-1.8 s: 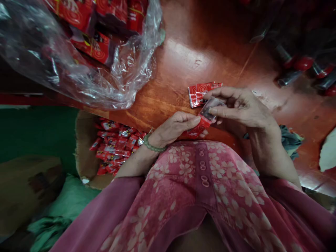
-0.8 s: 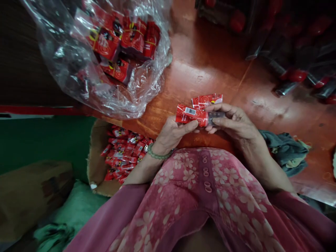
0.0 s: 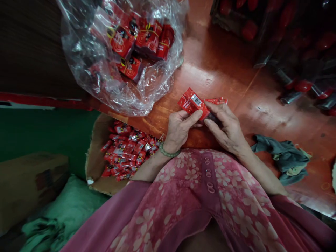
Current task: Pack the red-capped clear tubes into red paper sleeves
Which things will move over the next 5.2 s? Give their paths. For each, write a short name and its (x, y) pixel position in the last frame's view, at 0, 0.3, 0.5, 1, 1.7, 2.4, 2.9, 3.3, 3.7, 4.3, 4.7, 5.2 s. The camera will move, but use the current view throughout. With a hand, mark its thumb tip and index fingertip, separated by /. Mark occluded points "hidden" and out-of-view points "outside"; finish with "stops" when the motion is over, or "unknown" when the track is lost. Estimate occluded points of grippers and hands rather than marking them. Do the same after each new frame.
red printed sleeve: (193, 104) (194, 101) (195, 97) (192, 95) (183, 103) (179, 102) (172, 106) (167, 104) (167, 101) (163, 111) (174, 119) (140, 138)
red-capped clear tube: (207, 115) (207, 115) (206, 112) (207, 111) (199, 121) (195, 122) (188, 126) (186, 122) (185, 121) (180, 121) hidden hidden
left hand: (204, 110)/(202, 115) (204, 106)/(203, 112) (196, 101)/(202, 113) (203, 105)/(201, 119) (201, 114)/(203, 116) (193, 122)/(199, 117) (181, 117)/(194, 119) (176, 119)/(179, 111) (177, 117)/(177, 111) (168, 118)/(179, 122) (183, 126)/(187, 131) (151, 143)/(147, 130)
right hand: (205, 122)/(200, 103) (204, 118)/(202, 99) (203, 113)/(202, 98) (201, 115)/(205, 100) (196, 130)/(202, 116) (192, 130)/(197, 120) (183, 133)/(191, 125) (181, 129)/(186, 119) (179, 128)/(184, 118) (176, 128)/(182, 110) (176, 138)/(190, 126) (199, 138)/(199, 134)

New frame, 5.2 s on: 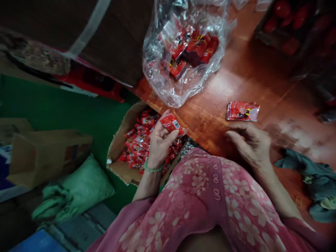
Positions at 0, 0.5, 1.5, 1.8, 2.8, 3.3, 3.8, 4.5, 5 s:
red printed sleeve: (172, 125) (178, 125) (189, 126) (150, 138) hidden hidden hidden hidden hidden
red printed sleeve: (244, 111) (244, 111) (244, 111) (244, 111) (245, 108) (247, 111) (253, 111) (249, 124) (255, 110)
red-capped clear tube: hidden hidden hidden hidden hidden hidden (318, 120) (266, 129) (295, 112)
right hand: (225, 135)/(226, 132) (246, 129)/(245, 128) (194, 143)/(189, 136) (228, 132)/(227, 121) (289, 111)/(287, 109) (306, 110)/(309, 97) (305, 126)/(320, 110) (266, 133)/(254, 126) (273, 119)/(275, 114)

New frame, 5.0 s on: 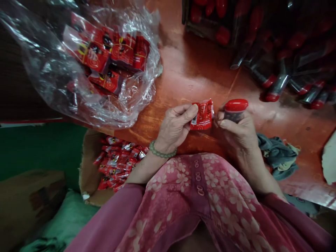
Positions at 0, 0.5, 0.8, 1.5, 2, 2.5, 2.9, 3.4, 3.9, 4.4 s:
red printed sleeve: (201, 117) (199, 117) (196, 121) (195, 127) (195, 129) (198, 130) (200, 136) (197, 141) (190, 126) (172, 117)
red-capped clear tube: (235, 111) (220, 115) (220, 119) (218, 126) (216, 128) (215, 128) (213, 134) (215, 144) (213, 135) (194, 128)
left hand: (201, 106)/(199, 114) (198, 112)/(200, 110) (199, 120)/(197, 121) (205, 134)/(206, 127) (206, 137)/(204, 131) (210, 135)/(206, 129) (211, 140)/(206, 137) (209, 147)/(205, 143) (187, 151)/(184, 122) (187, 130)/(184, 124)
right hand: (218, 123)/(223, 112) (199, 121)/(210, 117) (200, 123)/(208, 121) (208, 138)/(198, 130) (207, 136)/(203, 133) (206, 138)/(210, 131) (207, 144)/(207, 137) (215, 152)/(207, 144) (214, 143)/(208, 128) (191, 136)/(190, 127)

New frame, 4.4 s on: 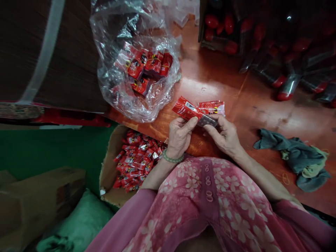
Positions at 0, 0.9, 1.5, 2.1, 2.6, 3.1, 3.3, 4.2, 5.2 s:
red printed sleeve: (187, 110) (189, 107) (192, 111) (191, 118) (144, 154) hidden hidden hidden hidden
red printed sleeve: (212, 109) (212, 109) (212, 109) (212, 109) (212, 109) (212, 109) (212, 109) (212, 110) (210, 126)
red-capped clear tube: (288, 87) (288, 87) (288, 87) (288, 87) (288, 87) (288, 87) (288, 87) hidden (227, 119)
left hand: (200, 117)/(197, 116) (200, 112)/(202, 128) (199, 113)/(200, 123) (197, 122)/(201, 129) (148, 160)/(144, 148) (218, 120)/(221, 106) (218, 115)/(221, 106) (217, 109)/(212, 112) (217, 126)/(213, 124)
right hand: (203, 127)/(202, 120) (200, 121)/(199, 123) (200, 124)/(200, 118) (195, 130)/(203, 128) (215, 125)/(212, 116) (223, 116)/(216, 114) (222, 115)/(216, 114) unknown

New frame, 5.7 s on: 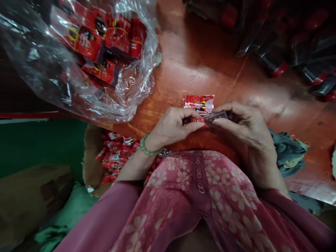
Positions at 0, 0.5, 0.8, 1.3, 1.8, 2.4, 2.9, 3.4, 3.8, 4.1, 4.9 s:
red printed sleeve: (195, 121) (197, 124) (192, 124) (188, 104) (181, 99) (186, 102) (189, 112) hidden hidden hidden hidden
red-capped clear tube: (214, 118) (212, 120) (206, 124) (209, 110) (195, 114) (195, 113) hidden hidden hidden hidden hidden
left hand: (206, 125)/(206, 123) (206, 126)/(204, 132) (207, 132)/(198, 132) (184, 124)/(186, 105) (187, 113)/(187, 121) (191, 112)/(191, 118) (190, 124)/(194, 125) (115, 163)/(117, 154) (193, 127)/(200, 107) (192, 117)/(206, 108) (202, 109)/(196, 114)
right hand: (212, 122)/(212, 115) (208, 120)/(209, 116) (204, 125)/(204, 122) (213, 110)/(212, 104) (192, 119)/(191, 112) (186, 123)/(196, 108) (182, 135)/(190, 118) (202, 118)/(199, 106) (206, 114)/(199, 111) (215, 106)/(211, 105) (250, 75)/(265, 59)

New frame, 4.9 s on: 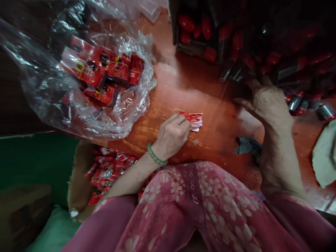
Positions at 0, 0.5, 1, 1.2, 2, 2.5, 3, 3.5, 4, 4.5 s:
red printed sleeve: (192, 120) (193, 122) (190, 132) (191, 134) (191, 138) (187, 134) (179, 130) (163, 118) (163, 115) (166, 117)
red-capped clear tube: hidden hidden (214, 131) (208, 136) (204, 138) (206, 136) (197, 138) (181, 137) (178, 135) (179, 133)
left hand: (193, 125)/(188, 129) (192, 124)/(191, 127) (198, 134)/(195, 133) (199, 137)/(195, 136) (202, 144)/(200, 139) (188, 142)/(192, 122) (190, 135)/(193, 136) (176, 131)/(183, 136) (166, 133)/(179, 127) (172, 128)/(181, 125)
right hand: (232, 96)/(243, 83) (241, 107)/(238, 103) (215, 138)/(210, 124) (212, 142)/(201, 130) (205, 143)/(192, 139) (204, 138)/(199, 128) (193, 139)/(194, 127) (187, 140)/(184, 125) (183, 140)/(183, 130) (182, 138)/(181, 129)

